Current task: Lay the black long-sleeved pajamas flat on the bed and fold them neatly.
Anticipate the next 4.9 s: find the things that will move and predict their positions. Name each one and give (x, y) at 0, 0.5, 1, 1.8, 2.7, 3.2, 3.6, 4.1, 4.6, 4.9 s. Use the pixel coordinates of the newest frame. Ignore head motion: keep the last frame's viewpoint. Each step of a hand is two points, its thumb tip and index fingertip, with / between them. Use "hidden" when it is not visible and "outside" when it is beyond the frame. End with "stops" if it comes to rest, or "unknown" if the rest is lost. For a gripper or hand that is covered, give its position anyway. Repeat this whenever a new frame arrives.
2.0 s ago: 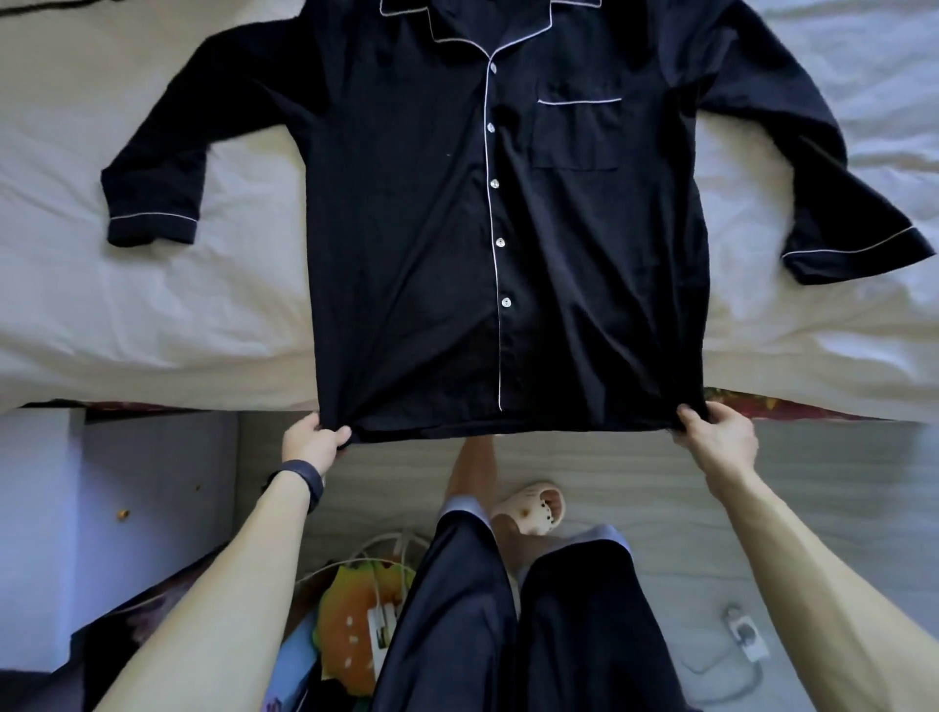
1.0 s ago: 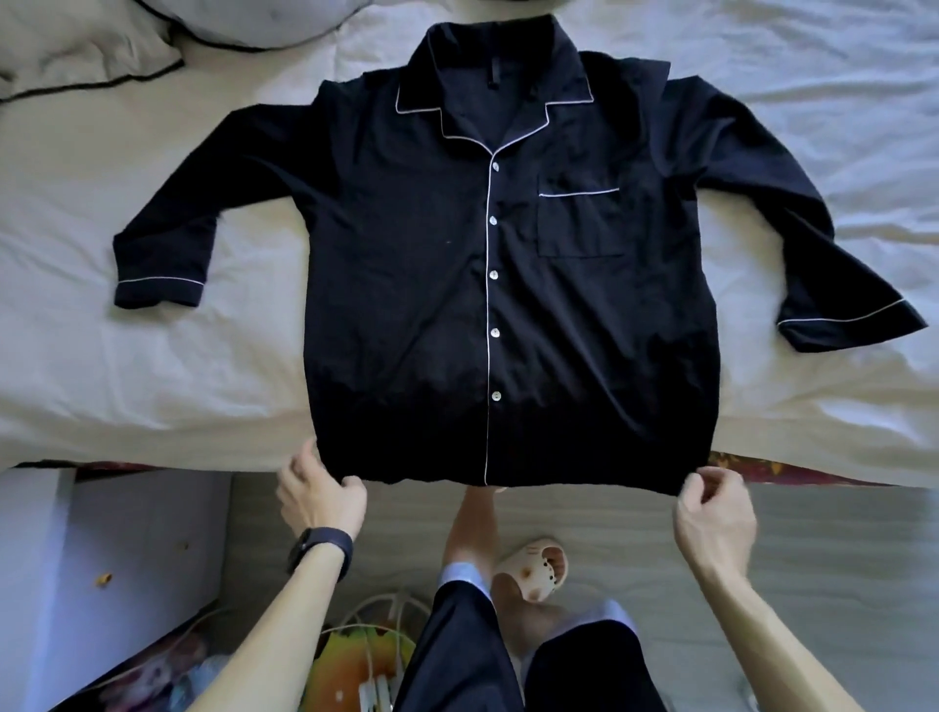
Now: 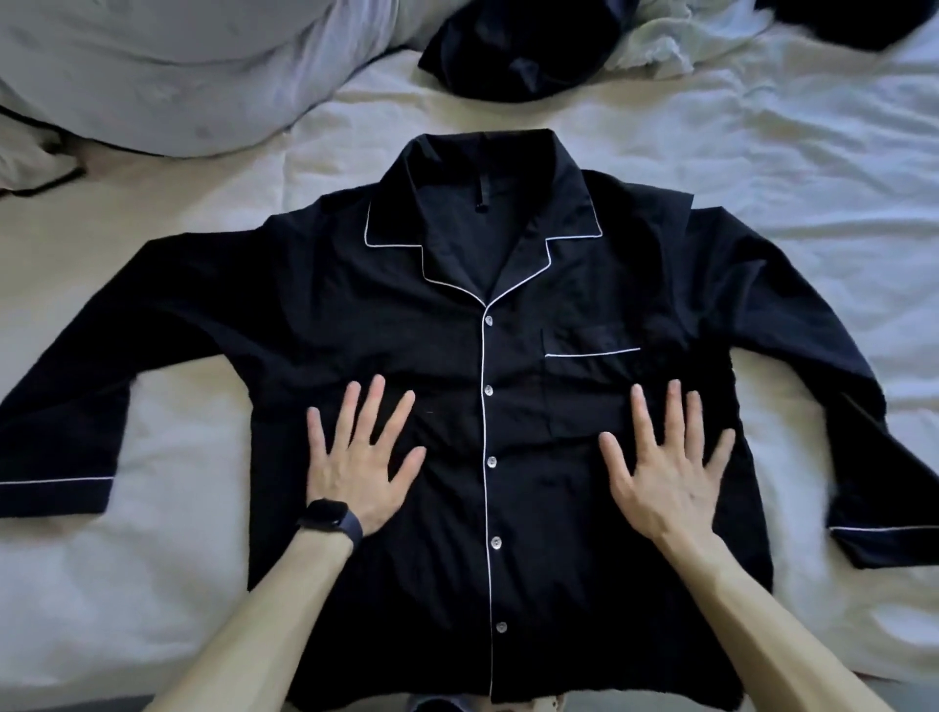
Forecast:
black long-sleeved pajama shirt: (496, 418) (487, 402) (530, 378) (622, 311) (658, 369) (668, 370) (536, 339) (605, 280) (516, 380) (516, 380)
left hand: (415, 448)/(402, 392) (539, 394)/(520, 357) (709, 296)/(687, 263) (884, 343)/(877, 268) (841, 241)/(838, 252) (850, 212)/(832, 213) (806, 308)/(776, 264) (828, 220)/(799, 217) (838, 313)/(788, 268) (830, 305)/(810, 252)
right hand: (606, 437)/(641, 389) (809, 459)/(885, 428) outside outside outside outside (881, 304)/(866, 281) outside (915, 300)/(911, 272) outside

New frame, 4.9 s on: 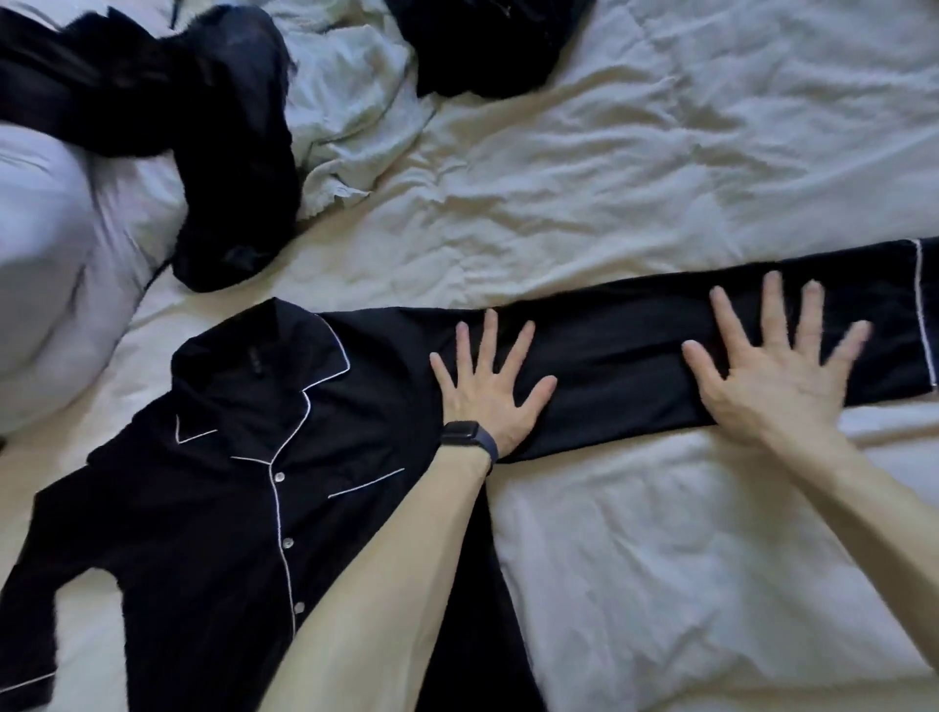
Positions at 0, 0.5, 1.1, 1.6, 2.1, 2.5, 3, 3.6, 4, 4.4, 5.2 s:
black long-sleeved pajama shirt: (301, 521) (301, 521) (187, 521) outside (93, 559) (65, 553) (205, 550) (239, 544) (297, 538) stops
left hand: (547, 378)/(521, 324) (234, 581)/(221, 535) outside outside outside outside (53, 578)/(49, 538) (41, 522)/(41, 521) (139, 530)/(129, 486) (189, 527)/(173, 481) (491, 405)/(490, 360)
right hand: (695, 343)/(725, 294) (282, 554)/(298, 498) (33, 552)/(42, 499) (20, 534)/(25, 481) (46, 582)/(55, 532) (2, 573)/(21, 524) (87, 533)/(125, 479) (132, 410)/(147, 399) (163, 539)/(173, 494) (286, 492)/(305, 446) (788, 418)/(775, 424)

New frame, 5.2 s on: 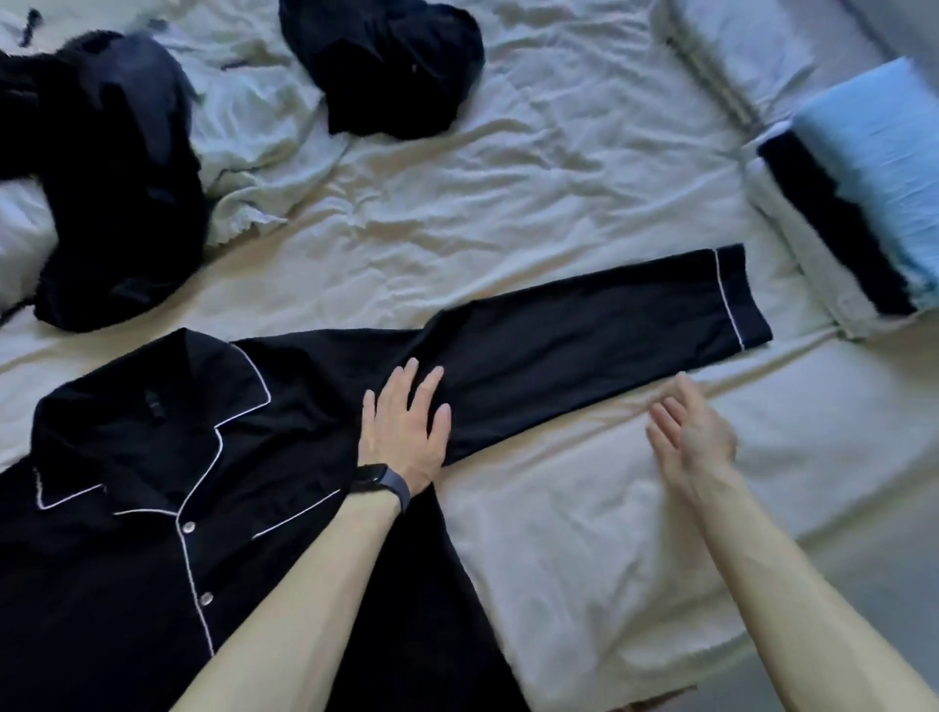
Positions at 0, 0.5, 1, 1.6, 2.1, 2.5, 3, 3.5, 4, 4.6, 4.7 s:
black long-sleeved pajama shirt: (235, 558) (321, 528) (325, 463) (225, 573) (294, 590) (296, 597) (268, 607) (244, 597) (262, 589) (291, 585) (285, 585)
left hand: (440, 403)/(434, 363) (407, 317)/(395, 318) (591, 380)/(580, 327) (371, 400)/(379, 420) outside outside (289, 384)/(246, 353) (314, 355)/(299, 359) (313, 356)/(317, 331) (197, 634)/(179, 633) (172, 704)/outside
right hand: (673, 376)/(663, 386) (760, 318)/(771, 320) (737, 336)/(757, 339) (404, 501)/(392, 470) (353, 679)/(370, 597) (337, 622)/(375, 578) (363, 489)/(364, 496) (393, 487)/(387, 491) (407, 474)/(409, 478) (254, 646)/(283, 631) (229, 696)/(257, 678)

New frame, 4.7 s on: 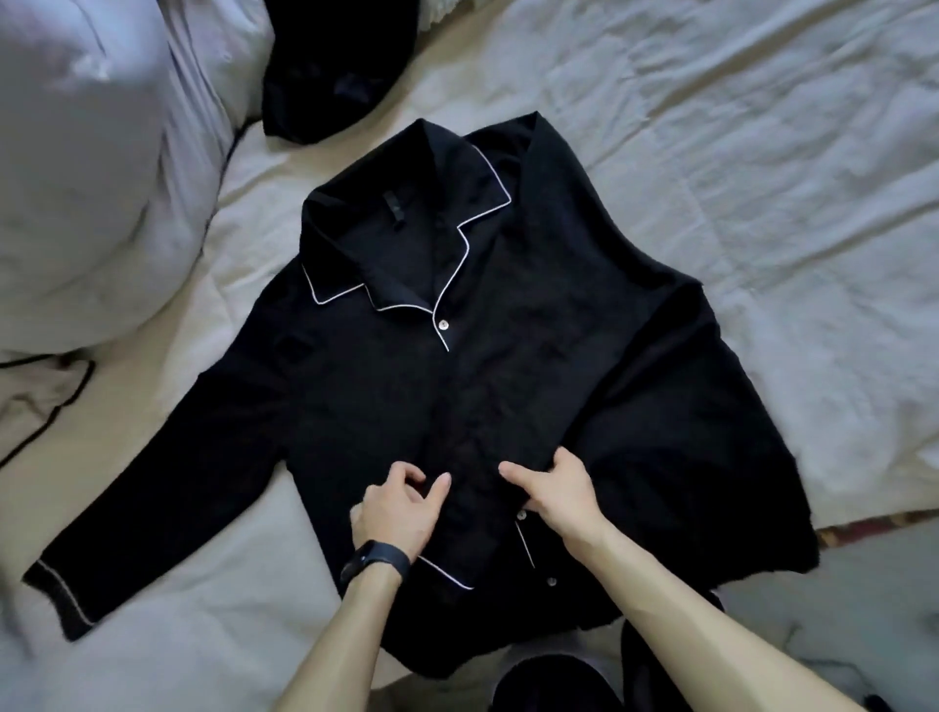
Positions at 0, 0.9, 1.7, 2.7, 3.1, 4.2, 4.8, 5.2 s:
black long-sleeved pajama shirt: (496, 404) (512, 410) (487, 386) (487, 386) (376, 388) (511, 413) (508, 402) (511, 400)
left hand: (447, 472)/(428, 484) (525, 304)/(510, 247) (552, 406)/(520, 354) (184, 599)/(151, 600) (69, 589)/(73, 600) (231, 450)/(279, 415) (319, 438)/(332, 428) (308, 452)/(336, 446)
right hand: (499, 468)/(515, 459) (595, 296)/(598, 270) (549, 330)/(542, 274) (260, 545)/(249, 506) (185, 513)/(175, 481) (412, 477)/(410, 454) (661, 456)/(661, 457) (511, 427)/(537, 374)

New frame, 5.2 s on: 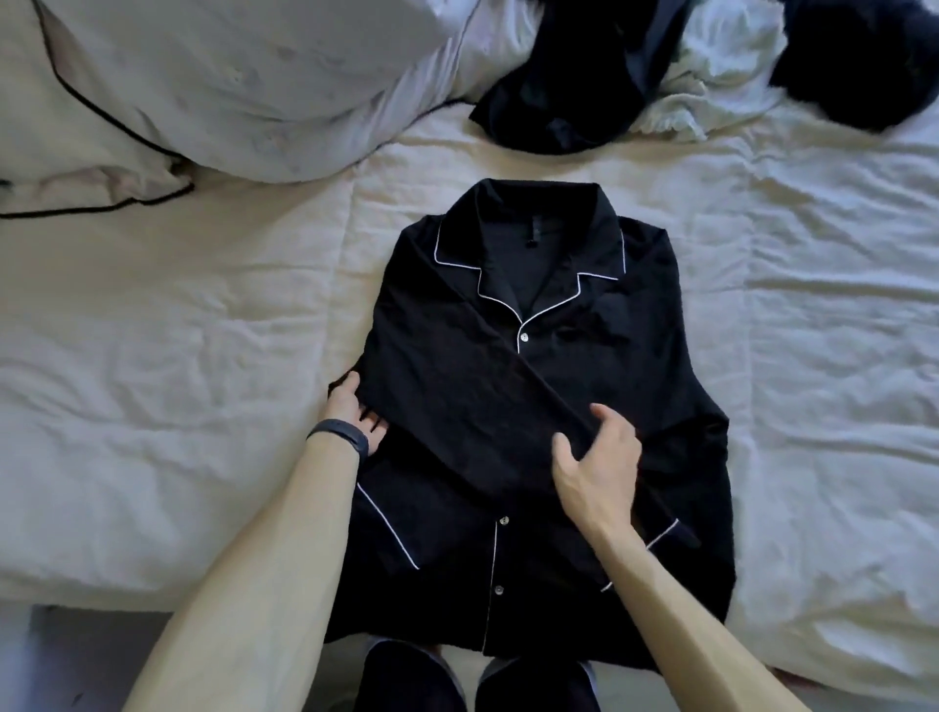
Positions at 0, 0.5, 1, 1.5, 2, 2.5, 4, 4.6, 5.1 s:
black long-sleeved pajama shirt: (528, 426) (523, 423) (511, 419) (522, 411) (522, 411) (522, 411) (521, 482) (516, 657) (523, 504)
left hand: (365, 369)/(382, 379) (346, 366)/(365, 377) (333, 364)/(348, 373) (437, 336)/(444, 290) (478, 479)/(494, 427) (427, 553)/(436, 499) outside/(311, 709) outside (303, 502)/(296, 502)
right hand: (558, 438)/(595, 410) (374, 249)/(432, 247) (391, 224)/(406, 220) (465, 417)/(492, 380) (510, 477)/(545, 434) (581, 548)/(621, 506) outside outside (779, 579)/(787, 574)

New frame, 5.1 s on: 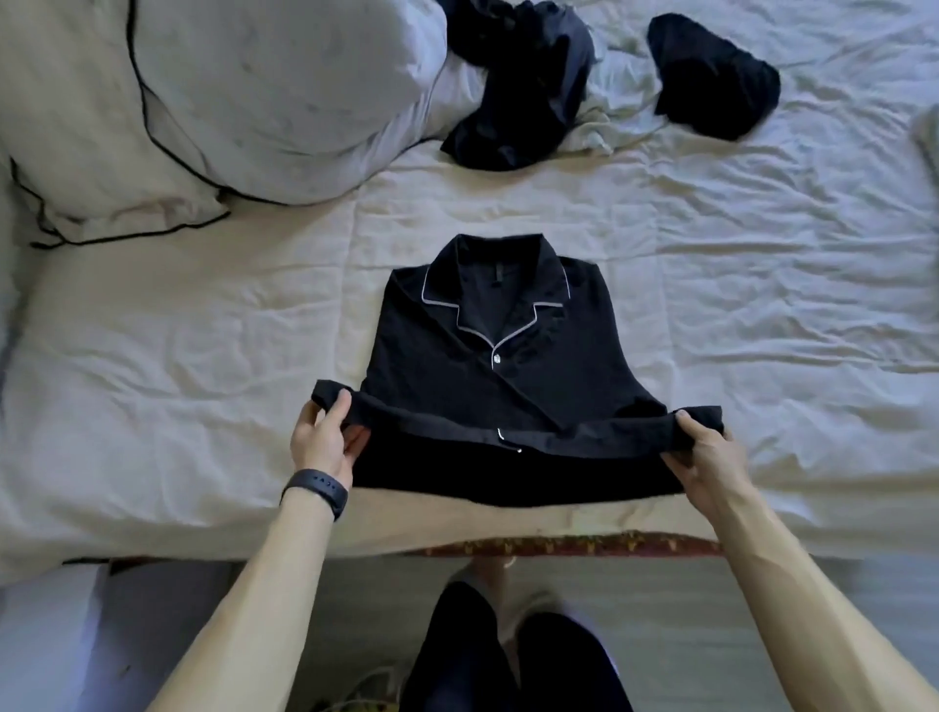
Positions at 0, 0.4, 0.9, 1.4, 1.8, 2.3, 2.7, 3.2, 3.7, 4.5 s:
black long-sleeved pajama shirt: (502, 396) (508, 354) (505, 353) (508, 324) (510, 328) (507, 319) (507, 319) (507, 319) (506, 317) (507, 370)
left hand: (346, 393)/(342, 392) (385, 260)/(378, 260) (390, 266)/(364, 251) (368, 234)/(364, 238) (374, 231)/(370, 235) (499, 254)/(498, 222) (459, 249)/(454, 225) (411, 338)/(394, 311) (372, 392)/(380, 416) (369, 429)/(326, 443)
right hand: (676, 415)/(683, 414) (628, 273)/(630, 277) (617, 267)/(647, 273) (630, 233)/(629, 231) (630, 246)/(633, 248) (515, 252)/(517, 224) (560, 254)/(574, 234) (568, 331)/(583, 305) (627, 382)/(623, 401) (654, 440)/(681, 465)

